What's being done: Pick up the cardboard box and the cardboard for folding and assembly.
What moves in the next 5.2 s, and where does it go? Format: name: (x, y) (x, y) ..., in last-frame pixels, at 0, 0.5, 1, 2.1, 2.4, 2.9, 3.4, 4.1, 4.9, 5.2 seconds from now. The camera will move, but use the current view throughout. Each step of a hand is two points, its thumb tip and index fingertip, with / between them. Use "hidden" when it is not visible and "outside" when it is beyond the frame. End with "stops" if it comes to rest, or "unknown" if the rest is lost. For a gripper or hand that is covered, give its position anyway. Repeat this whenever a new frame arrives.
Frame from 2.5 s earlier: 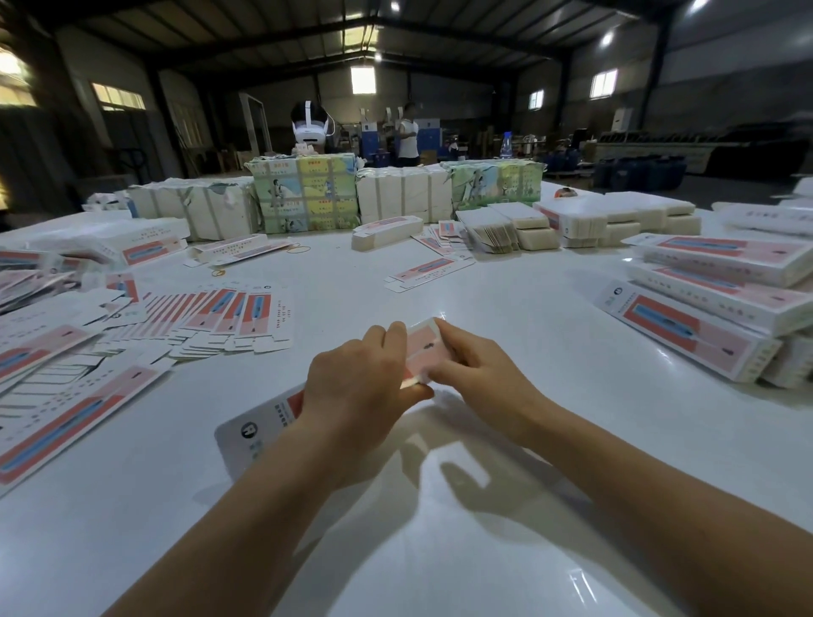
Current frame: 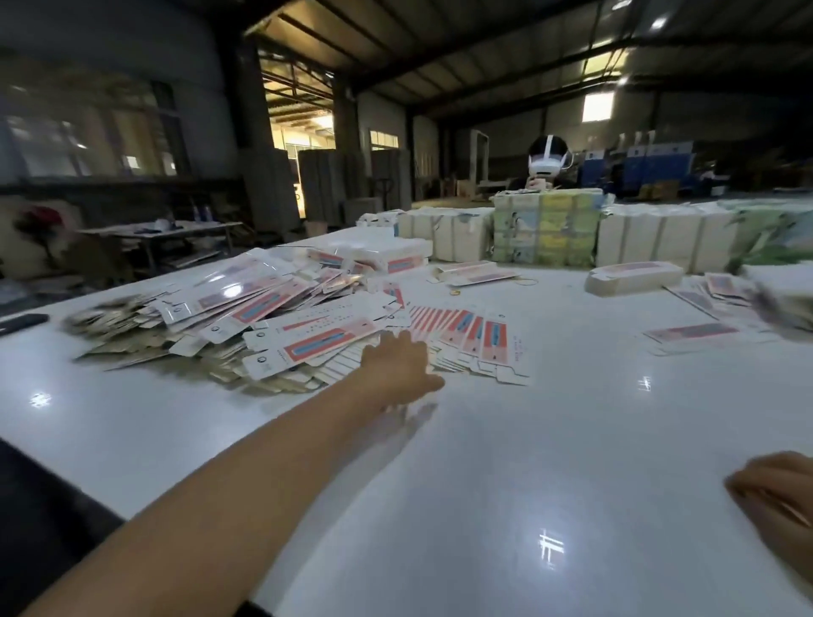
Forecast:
white and pink cardboard box: hidden hidden (670, 477) (672, 477) (679, 478) (640, 460) (664, 475) (659, 485) (662, 480) (666, 473)

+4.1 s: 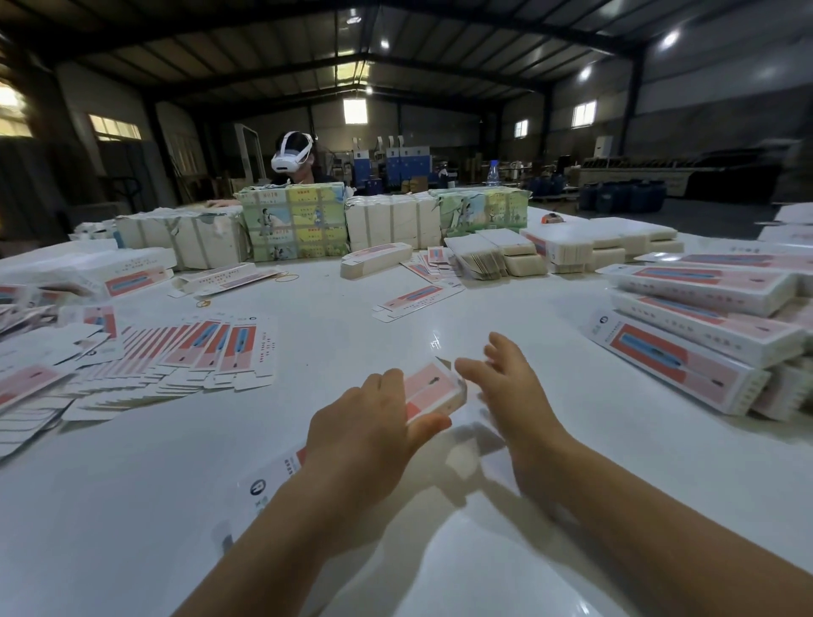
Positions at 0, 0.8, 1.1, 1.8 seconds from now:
left hand: (445, 408)/(405, 386) (447, 411)/(404, 361) (445, 415)/(408, 356) (438, 434)/(391, 377)
right hand: (455, 361)/(479, 334) (442, 373)/(417, 373) (447, 376)/(426, 371) (460, 375)/(430, 389)

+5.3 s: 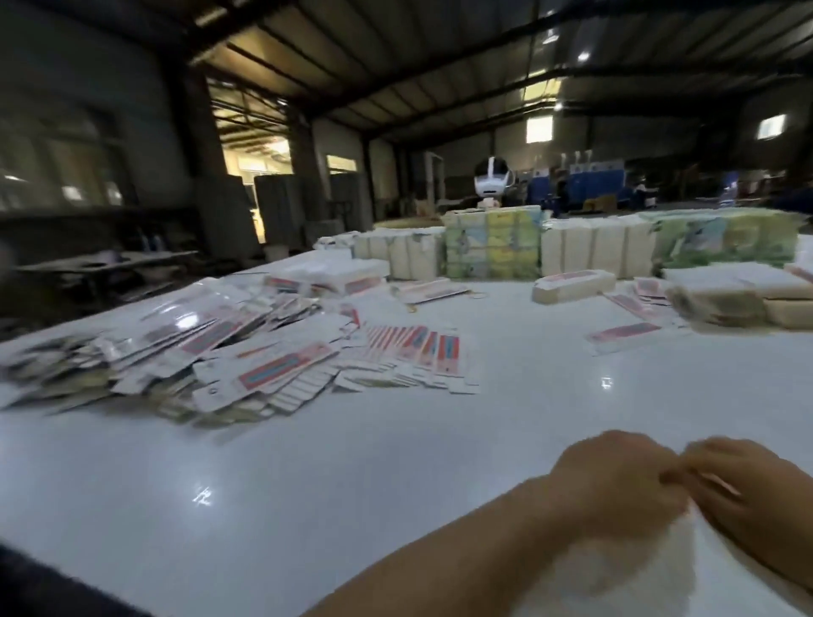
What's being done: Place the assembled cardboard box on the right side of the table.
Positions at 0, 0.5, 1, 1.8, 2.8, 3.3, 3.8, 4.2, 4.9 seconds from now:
white and pink cardboard box: (269, 373) hidden hidden (597, 452) (577, 457) (570, 441) (566, 465) (559, 472) (560, 483)

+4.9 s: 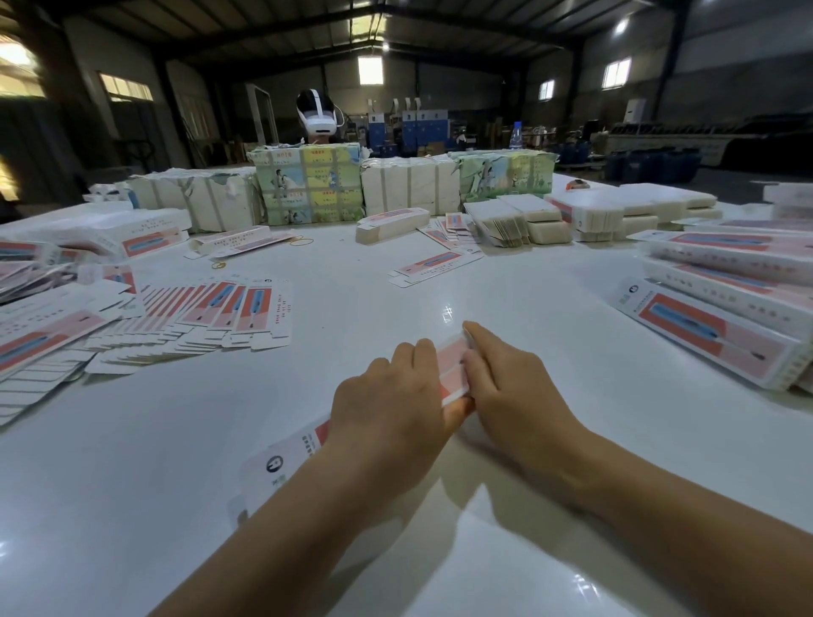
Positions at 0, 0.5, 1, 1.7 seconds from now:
left hand: (475, 391)/(432, 347) (467, 384)/(421, 318) (464, 399)/(414, 340) (453, 398)/(401, 350)
right hand: (465, 345)/(456, 315) (467, 339)/(444, 344) (476, 353)/(455, 356) (470, 358)/(460, 377)

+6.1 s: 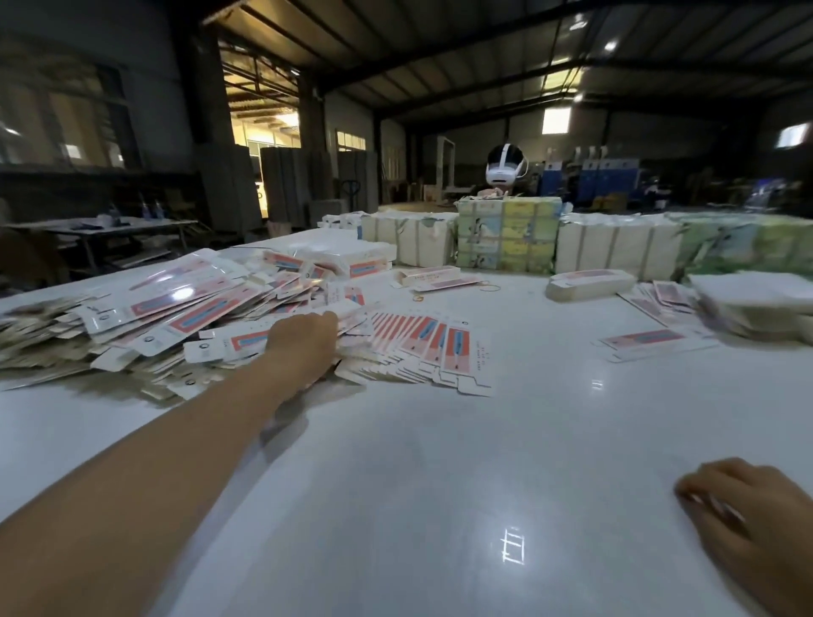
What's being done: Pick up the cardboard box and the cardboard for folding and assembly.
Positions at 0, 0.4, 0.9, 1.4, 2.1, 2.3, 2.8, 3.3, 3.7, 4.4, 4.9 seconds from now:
white and pink cardboard box: hidden (601, 435) (640, 479) (621, 492) (614, 498) (606, 496) (592, 496) (592, 505) (594, 502) (583, 516) (600, 511)

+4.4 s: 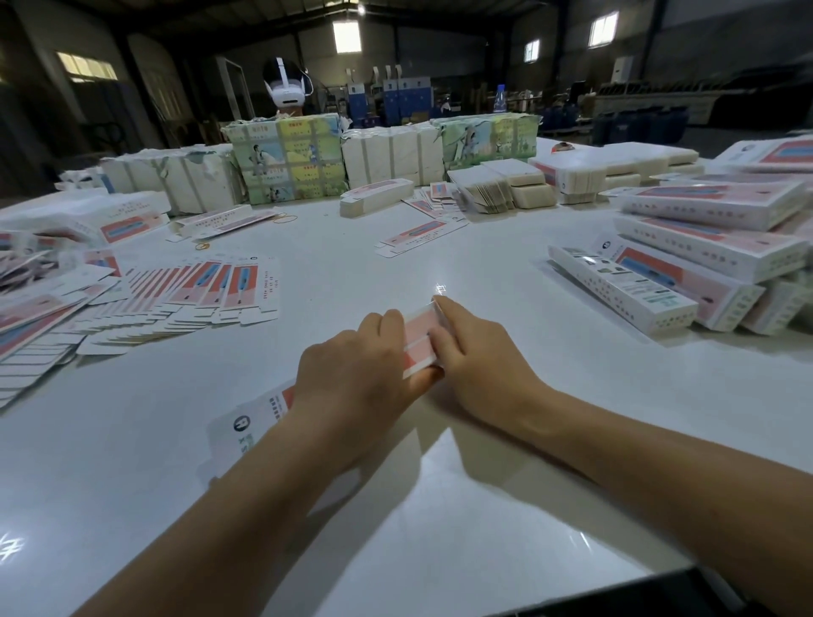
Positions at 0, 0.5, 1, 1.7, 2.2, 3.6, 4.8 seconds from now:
white and pink cardboard box: (330, 384) (335, 374) (335, 368) (334, 374) (327, 375) hidden hidden
left hand: (442, 363)/(396, 323) (434, 349)/(388, 290) (430, 365)/(385, 311) (436, 355)/(379, 310) (432, 355)/(375, 320) unknown
right hand: (436, 319)/(430, 306) (432, 299)/(414, 310) (445, 315)/(421, 303) (442, 301)/(424, 320) (443, 307)/(418, 320) unknown

